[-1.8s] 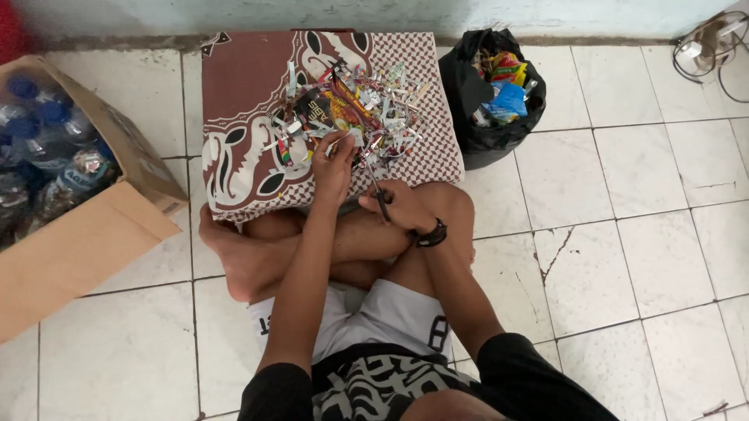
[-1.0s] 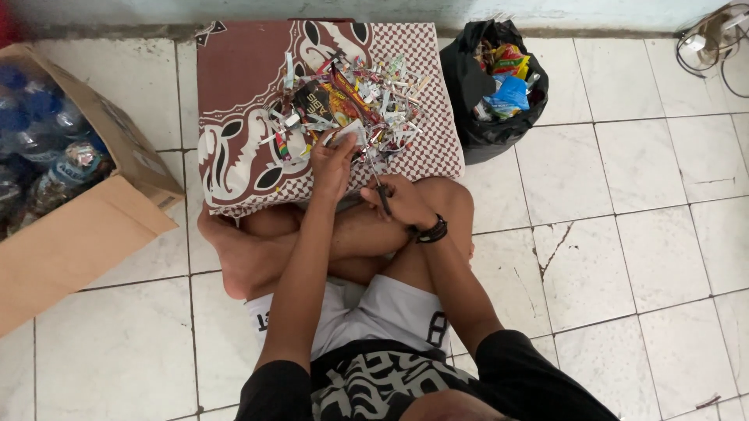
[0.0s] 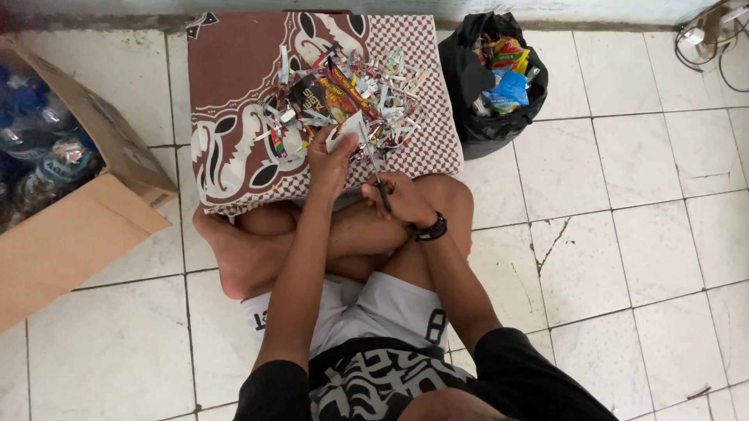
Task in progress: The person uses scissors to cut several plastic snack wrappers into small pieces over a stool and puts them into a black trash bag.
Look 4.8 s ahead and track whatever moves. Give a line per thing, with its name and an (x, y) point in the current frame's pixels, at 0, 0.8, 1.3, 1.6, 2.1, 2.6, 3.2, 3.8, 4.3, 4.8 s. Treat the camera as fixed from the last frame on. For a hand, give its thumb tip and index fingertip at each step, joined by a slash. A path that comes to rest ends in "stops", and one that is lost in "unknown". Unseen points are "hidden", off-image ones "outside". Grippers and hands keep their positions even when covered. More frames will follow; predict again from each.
left hand: (353, 135)/(343, 127) (366, 146)/(353, 127) (370, 149)/(358, 125) (361, 137)/(353, 121) (348, 132)/(341, 121) (356, 134)/(344, 124) (360, 137)/(346, 123) (358, 137)/(346, 126) (357, 137)/(335, 123) (348, 129)/(341, 127)
right hand: (361, 189)/(364, 195) (365, 185)/(366, 192) (370, 177)/(371, 188) (369, 174)/(370, 186) (358, 185)/(368, 194) stops

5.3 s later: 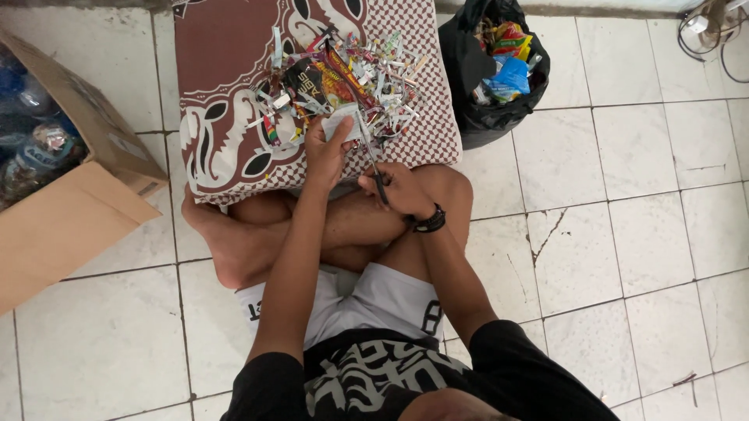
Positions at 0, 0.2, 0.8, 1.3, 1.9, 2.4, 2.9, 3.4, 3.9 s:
left hand: (349, 118)/(345, 125) (350, 119)/(344, 126) (350, 122)/(342, 126) (359, 130)/(349, 138) (348, 119)/(346, 120) (353, 121)/(338, 107) (355, 121)/(340, 108) (358, 126)/(344, 112) (363, 133)/(350, 116)

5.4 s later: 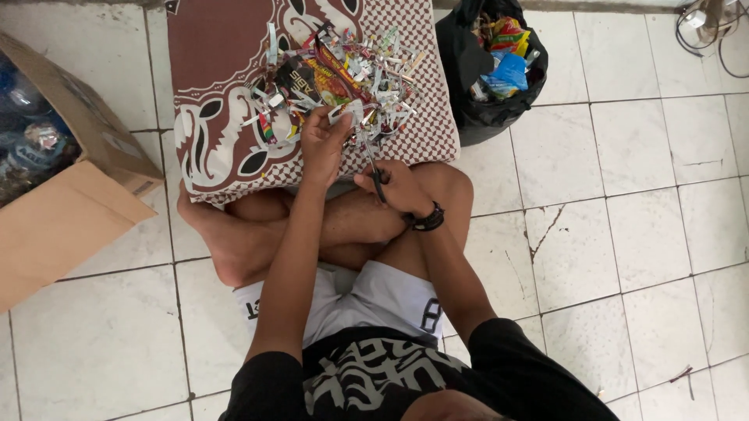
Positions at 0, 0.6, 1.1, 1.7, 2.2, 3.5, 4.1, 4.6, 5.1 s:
black-handled scissors: (373, 167) (391, 156) (392, 114) (399, 113) (401, 118) (416, 121) (411, 122) (399, 123) (406, 123)
left hand: (347, 115)/(338, 111) (347, 115)/(337, 116) (354, 117)/(344, 117) (355, 117)/(351, 116) (356, 121)/(347, 120) (360, 116)/(350, 110) (358, 115)/(352, 113) (360, 118)/(350, 110) (360, 126)/(347, 113)
right hand: (354, 178)/(361, 183) (365, 164)/(372, 169) (354, 129)/(366, 113) (360, 124)/(371, 116) (361, 124)/(371, 120) (372, 121)/(385, 115) (363, 126)/(379, 119) (357, 132)/(368, 125) (363, 131)/(374, 126)

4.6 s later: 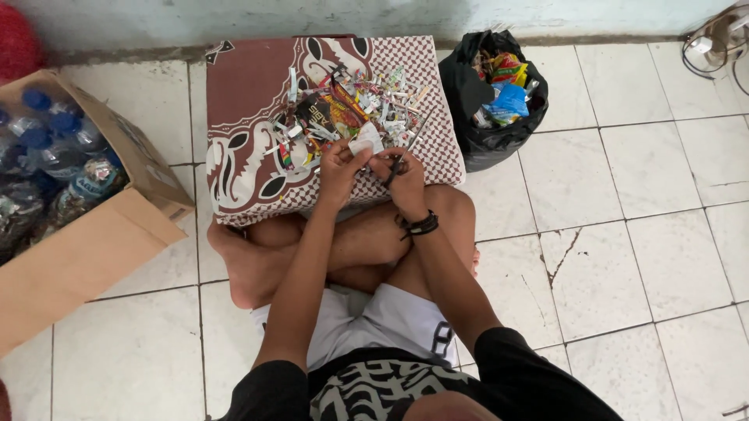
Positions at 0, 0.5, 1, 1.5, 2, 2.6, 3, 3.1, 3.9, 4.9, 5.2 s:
black-handled scissors: (405, 152) (412, 151) (414, 150) (419, 149) (415, 152) (414, 148) (415, 148) (415, 149) (424, 149) (405, 161) (382, 188)
small white plastic wrapper: (366, 139) (363, 141) (365, 147) (367, 149) (363, 144) (365, 145) (371, 146) (374, 146) (379, 151) (357, 139) (352, 140)
left hand: (371, 149)/(361, 142) (371, 157)/(359, 145) (369, 152)/(366, 144) (372, 157)/(367, 152) (372, 153)/(368, 146) (374, 152)/(370, 140) (377, 154)/(374, 149) (377, 153)/(377, 152) (380, 153)/(371, 173) (358, 150)/(353, 147) (356, 144)/(345, 134)
right hand: (366, 161)/(377, 154) (372, 160)/(383, 156) (377, 157)/(386, 152) (377, 154)/(391, 147) (373, 159)/(392, 136) (375, 158)/(392, 138) (375, 160)/(392, 141) (376, 161)/(392, 142) (389, 157)/(403, 139) (383, 167)/(382, 163) (364, 196)/(367, 198)

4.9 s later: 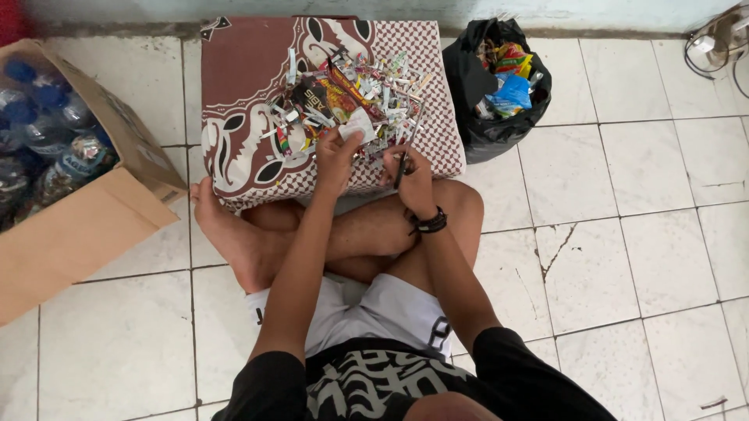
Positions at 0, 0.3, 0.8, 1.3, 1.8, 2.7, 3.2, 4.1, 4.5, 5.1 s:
black-handled scissors: (406, 150) (382, 176) (379, 171) (374, 169) (377, 168) (379, 168) (378, 166) (392, 160) (382, 169) (381, 167)
left hand: (358, 137)/(353, 133) (357, 130)/(345, 119) (351, 125)/(348, 120) (354, 127)/(349, 122) (357, 129)/(351, 124) (354, 128)/(352, 129) stops
right hand: (383, 154)/(383, 151) (364, 184)/(366, 186) (360, 177)/(370, 185) (358, 182)/(368, 187) (361, 174)/(368, 183) (365, 175)/(366, 184) (365, 174)/(368, 187) (381, 159)/(379, 179) (366, 175)/(369, 187) (365, 172)/(370, 181)

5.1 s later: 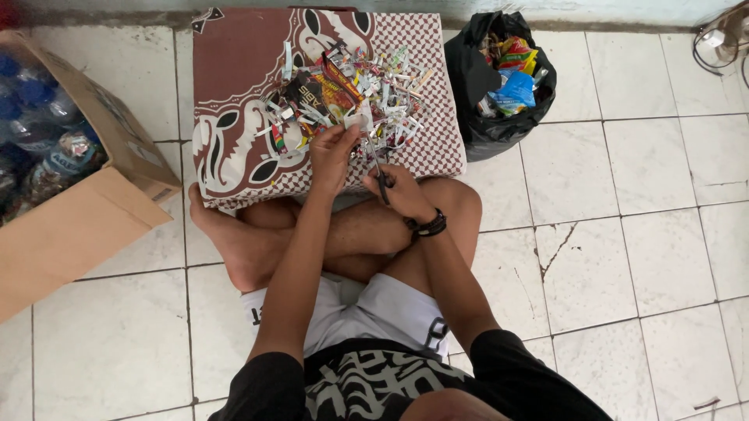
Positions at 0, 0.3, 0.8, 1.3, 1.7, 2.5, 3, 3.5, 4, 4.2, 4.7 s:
right hand: (362, 172)/(366, 181) (365, 172)/(367, 185) (365, 174)/(368, 186) (368, 172)/(372, 188) (372, 170)/(376, 185) (378, 165)/(375, 183) (360, 175)/(365, 182) (364, 174)/(368, 184) (367, 173)/(369, 187) (367, 170)/(369, 186) (357, 171)/(365, 187)

